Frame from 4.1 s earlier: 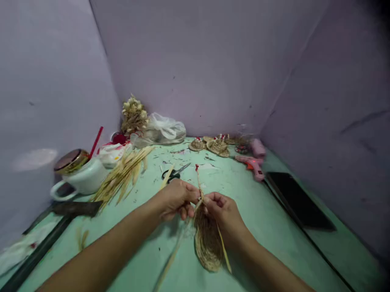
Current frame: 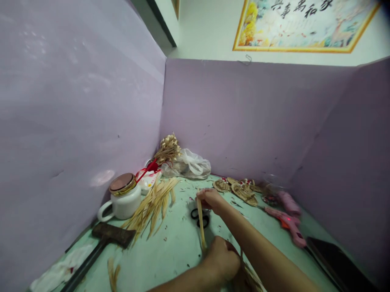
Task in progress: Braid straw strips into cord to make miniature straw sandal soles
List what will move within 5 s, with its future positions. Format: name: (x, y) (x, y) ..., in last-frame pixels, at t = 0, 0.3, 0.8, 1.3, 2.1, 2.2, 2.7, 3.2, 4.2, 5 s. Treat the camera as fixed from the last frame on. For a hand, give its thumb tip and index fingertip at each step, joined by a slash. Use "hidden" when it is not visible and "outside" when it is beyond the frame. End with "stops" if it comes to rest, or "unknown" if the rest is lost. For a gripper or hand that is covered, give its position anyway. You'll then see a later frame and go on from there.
braided straw cord with red tip: hidden (234, 243) (239, 246) (241, 249) (242, 250) (241, 248) (241, 247) (245, 252) (244, 242) (243, 246)
single flat straw strip: (201, 223) (303, 262) (258, 264) (255, 265) (251, 265) (251, 264) (252, 263) (252, 266) hidden hidden
right hand: (199, 194)/(200, 198) (254, 213)/(255, 216) (248, 256)/(253, 262) (249, 261)/(250, 265) (250, 258)/(244, 260) (250, 257)/(244, 257) (251, 261)/(240, 256) (252, 265)/(247, 265) (249, 251)/(244, 248) (242, 258)/(245, 259)

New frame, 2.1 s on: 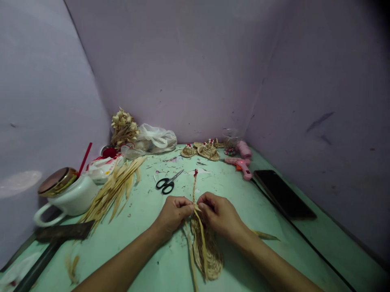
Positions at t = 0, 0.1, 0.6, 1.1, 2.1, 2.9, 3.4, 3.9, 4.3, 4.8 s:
braided straw cord with red tip: (194, 201) (193, 201) (192, 200) (197, 202) (191, 195) (195, 198) (194, 197) (183, 209) (190, 201) (196, 196)
left hand: (198, 207)/(194, 213) (197, 205)/(193, 212) (197, 203)/(192, 210) (198, 209)/(196, 217) (193, 200)/(193, 209) (193, 219)/(195, 221) (197, 203)/(193, 208) (188, 193)/(186, 200) (195, 207)/(193, 214) (187, 215)/(187, 214)
right hand: (201, 205)/(198, 208) (200, 204)/(197, 206) (199, 207)/(193, 206) (202, 210)/(200, 210) (190, 202)/(192, 199) (194, 207)/(197, 207) (192, 207)/(198, 212) (181, 213)/(188, 223) (188, 203)/(193, 209) (195, 196)/(199, 200)

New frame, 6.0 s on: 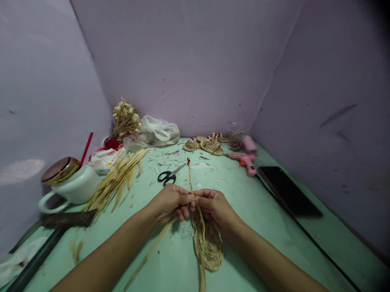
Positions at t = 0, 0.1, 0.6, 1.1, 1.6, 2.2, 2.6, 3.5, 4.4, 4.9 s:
right hand: (193, 200)/(192, 196) (192, 200)/(192, 195) (196, 197)/(195, 203) (193, 207)/(191, 211) (195, 197)/(197, 206) (191, 200)/(194, 206) (197, 193)/(198, 200) (195, 194)/(196, 202) (199, 196)/(199, 204) (197, 218)/(190, 216)

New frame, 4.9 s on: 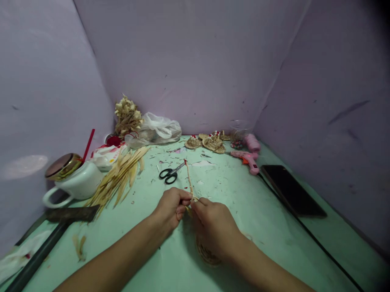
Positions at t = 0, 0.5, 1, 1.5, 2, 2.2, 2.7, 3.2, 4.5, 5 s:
braided straw cord with red tip: (192, 193) (197, 190) (198, 191) (200, 190) (201, 188) (201, 189) (197, 192) (196, 189) (197, 188) (200, 191)
left hand: (191, 196)/(187, 198) (198, 197)/(194, 201) (196, 202)/(196, 205) (194, 198)/(192, 203) (203, 223)/(208, 217) (200, 198)/(203, 201) (196, 204)/(195, 209) (194, 196)/(195, 202) (197, 195)/(195, 199) (197, 197)/(196, 202)
right hand: (199, 215)/(191, 214) (199, 191)/(199, 196) (193, 198)/(197, 203) (194, 197)/(202, 205) (196, 195)/(201, 200) (196, 195)/(203, 199) (195, 200)/(198, 202) (197, 199)/(198, 205) (196, 197)/(202, 201) (206, 204)/(202, 204)

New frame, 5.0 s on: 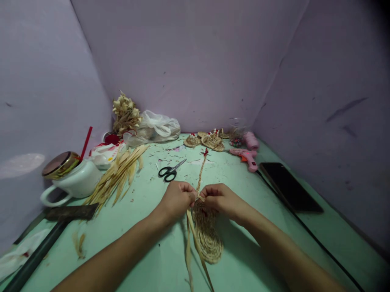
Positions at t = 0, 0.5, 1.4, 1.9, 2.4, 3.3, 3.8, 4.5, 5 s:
braided straw cord with red tip: (199, 189) (199, 188) (199, 188) (201, 187) (190, 197) (192, 190) (193, 191) (194, 191) (195, 193)
left hand: (196, 195)/(195, 200) (197, 198)/(197, 200) (195, 197)/(195, 200) (196, 202)/(196, 209) (194, 180)/(189, 186) (197, 194)/(195, 197) (196, 198)/(193, 202) (196, 197)/(195, 202) (194, 201)/(193, 206)
right hand: (205, 202)/(201, 202) (194, 195)/(199, 204) (193, 194)/(197, 202) (198, 192)/(202, 197) (191, 205)/(194, 209) (192, 192)/(196, 200) (194, 197)/(194, 195) (195, 197)/(196, 196) (200, 199)/(200, 204)

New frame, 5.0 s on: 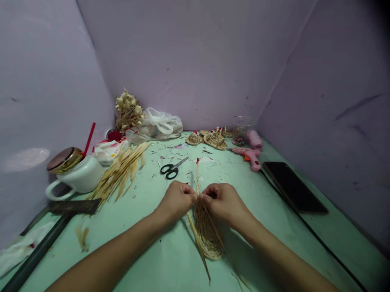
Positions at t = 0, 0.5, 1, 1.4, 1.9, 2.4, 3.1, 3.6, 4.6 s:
braided straw cord with red tip: (197, 191) (195, 190) (197, 185) (201, 187) (200, 186) (199, 186) (195, 190) (192, 187) (214, 199)
left hand: (196, 199)/(195, 203) (194, 196)/(191, 195) (197, 190)/(189, 197) (200, 193)/(195, 199) (199, 204)/(200, 208) (197, 190)/(200, 191) (193, 196)/(195, 200) (192, 197)/(193, 196) (213, 211)/(205, 221)
right hand: (202, 196)/(201, 201) (194, 219)/(189, 199) (201, 190)/(199, 190) (197, 193)/(201, 200) (200, 190)/(202, 194) (199, 188)/(202, 194) (198, 195)/(197, 202) (198, 215)/(191, 207) (212, 174)/(209, 179)

